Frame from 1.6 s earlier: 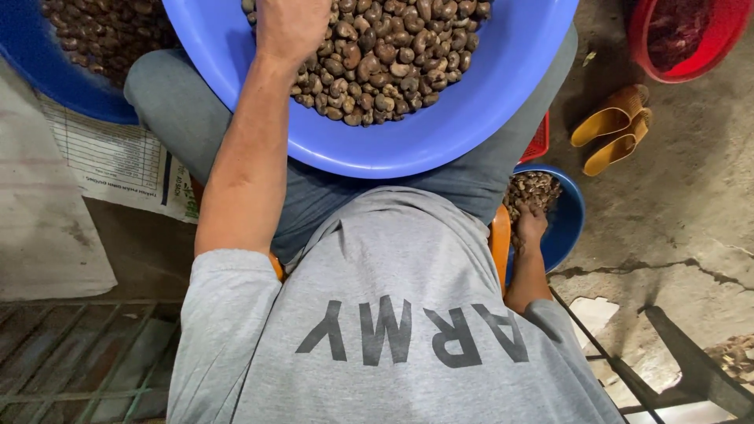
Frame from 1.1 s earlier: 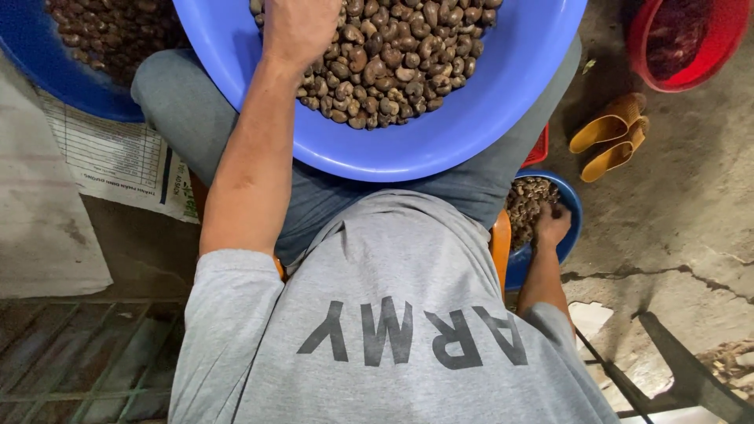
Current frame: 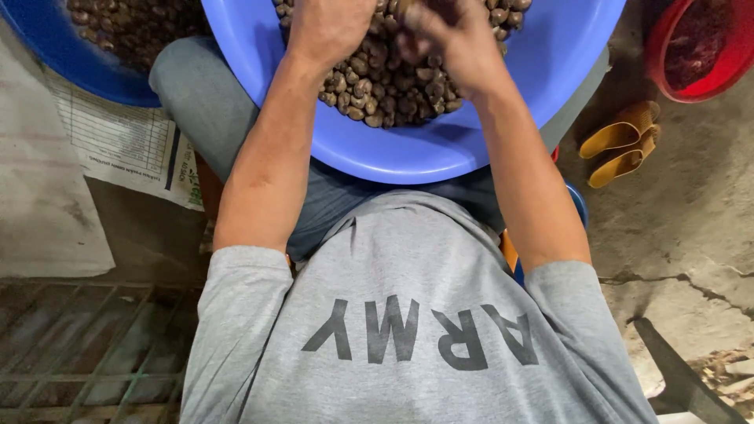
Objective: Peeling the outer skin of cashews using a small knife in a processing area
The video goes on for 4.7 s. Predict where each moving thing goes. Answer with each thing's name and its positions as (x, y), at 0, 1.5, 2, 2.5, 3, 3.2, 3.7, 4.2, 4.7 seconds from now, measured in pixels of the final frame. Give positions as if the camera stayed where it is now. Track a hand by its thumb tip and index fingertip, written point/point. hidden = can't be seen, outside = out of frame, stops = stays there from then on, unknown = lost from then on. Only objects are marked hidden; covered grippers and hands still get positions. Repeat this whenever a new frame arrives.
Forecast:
brown cashew nut: (408, 8) outside outside outside outside outside outside outside outside
left hand: outside/(383, 1) outside outside outside outside outside outside (423, 6)/outside (418, 4)/outside
right hand: (411, 15)/(410, 13) (422, 6)/outside (422, 7)/outside (430, 10)/outside (411, 17)/outside (406, 19)/outside (402, 23)/outside (418, 12)/outside (432, 12)/outside

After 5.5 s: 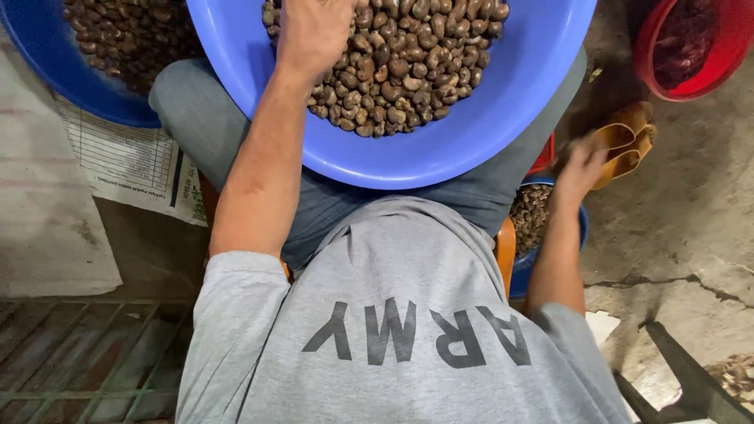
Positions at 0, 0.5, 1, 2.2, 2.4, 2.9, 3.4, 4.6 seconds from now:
small dark knife: hidden hidden hidden outside outside outside (352, 4) outside
left hand: outside/(352, 13) (261, 29)/(272, 43) outside outside outside outside (398, 10)/outside (412, 7)/outside
right hand: (571, 135)/(596, 135) (574, 184)/(590, 179) (390, 64)/(375, 31) (412, 16)/outside (409, 19)/outside (402, 21)/outside (404, 16)/outside (403, 17)/outside

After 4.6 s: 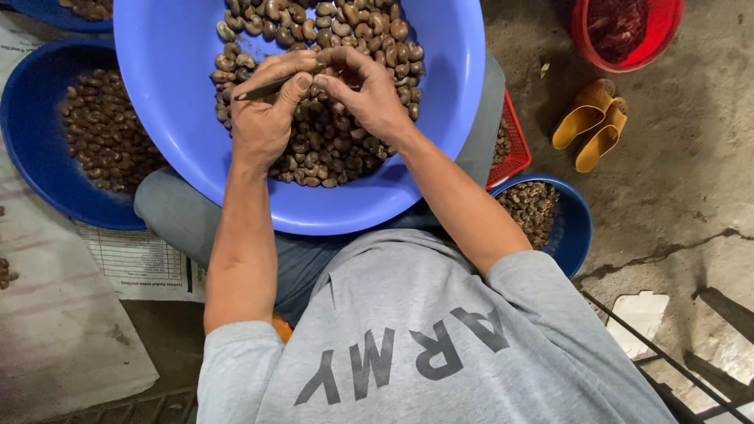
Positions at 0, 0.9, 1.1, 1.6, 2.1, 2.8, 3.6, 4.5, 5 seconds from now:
brown cashew nut: (320, 65) (323, 59) (323, 60) (319, 71) (520, 63) hidden hidden hidden hidden
left hand: (312, 82)/(313, 65) (305, 79)/(307, 64) (305, 84)/(311, 69) (296, 79)/(299, 60) (264, 81)/(280, 79) (225, 107)/(238, 104) (248, 72)/(258, 63) (301, 79)/(308, 64) (294, 67)/(301, 53)
right hand: (317, 85)/(316, 62) (326, 77)/(324, 46) (325, 80)/(323, 49) (319, 89)/(320, 59) (509, 68)/(522, 62) (535, 169)/(555, 164) (324, 107)/(322, 106) (324, 83)/(329, 53) (324, 83)/(329, 57)

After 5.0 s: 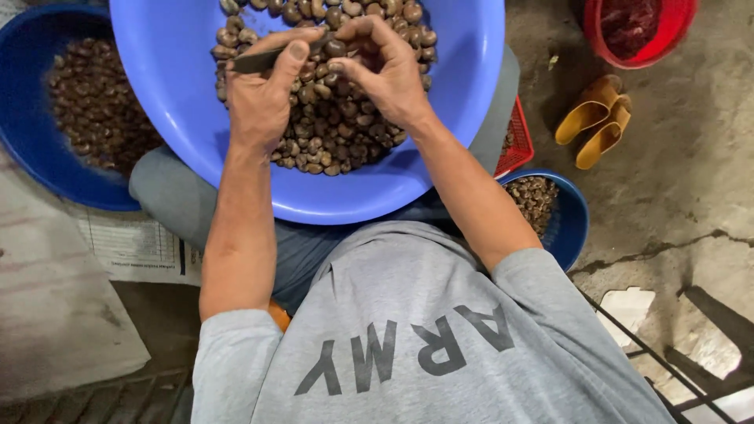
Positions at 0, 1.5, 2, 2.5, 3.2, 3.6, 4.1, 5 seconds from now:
small dark knife: (264, 59) (267, 62) (272, 68) (257, 55) hidden hidden hidden (287, 61)
brown cashew nut: (335, 48) (330, 49) (335, 41) (368, 27) hidden hidden hidden hidden
left hand: (303, 47)/(311, 33) (310, 54)/(314, 35) (322, 62)/(324, 44) (296, 43)/(301, 26) (234, 59)/(243, 60) (246, 62)/(254, 61) (251, 32)/(262, 29) (331, 55)/(336, 38)
right hand: (333, 66)/(340, 38) (330, 71)/(333, 46) (346, 49)/(331, 49) (370, 40)/(362, 23) (541, 186)/(545, 195) (549, 91)/(560, 76) (353, 98)/(337, 86) (364, 35)/(353, 26)

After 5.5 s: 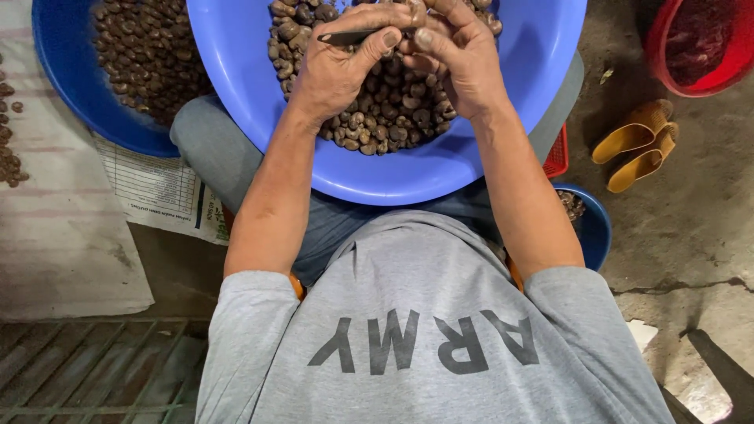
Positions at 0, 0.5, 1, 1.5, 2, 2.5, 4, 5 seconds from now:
small dark knife: (351, 37) (347, 32) (348, 36) (359, 40) (358, 35) (361, 40) (349, 31) (325, 10)
brown cashew nut: (415, 16) (413, 21) (413, 19) (413, 21) (414, 23) (414, 26) (408, 33) (618, 114)
left hand: (399, 39)/(407, 22) (394, 33)/(404, 14) (395, 37)/(406, 24) (405, 42)/(412, 27) (407, 40)/(415, 26) (408, 46)/(414, 29) (399, 34)/(406, 22) (361, 3)/outside
right hand: (422, 37)/outside (414, 47)/(417, 1) (414, 48)/(415, 3) (409, 48)/outside (410, 52)/outside (409, 54)/(424, 2) (410, 47)/(415, 6) (606, 109)/(612, 99)

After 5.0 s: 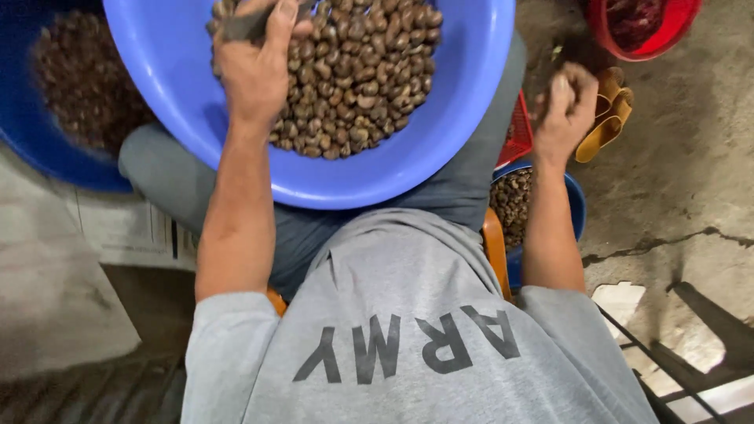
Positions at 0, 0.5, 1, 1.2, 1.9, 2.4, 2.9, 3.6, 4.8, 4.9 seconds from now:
small dark knife: (252, 24) hidden hidden hidden (284, 37) (283, 38) stops
left hand: (287, 11)/(292, 5) (278, 19)/(288, 27) unknown
right hand: (557, 83)/(561, 72) (529, 171)/(541, 170) (391, 43)/(373, 17) (352, 62)/(335, 43) (356, 20)/(343, 4) (347, 34)/outside (341, 45)/(340, 1) (339, 44)/(334, 5) (350, 31)/(340, 10) (349, 32)/(340, 12)

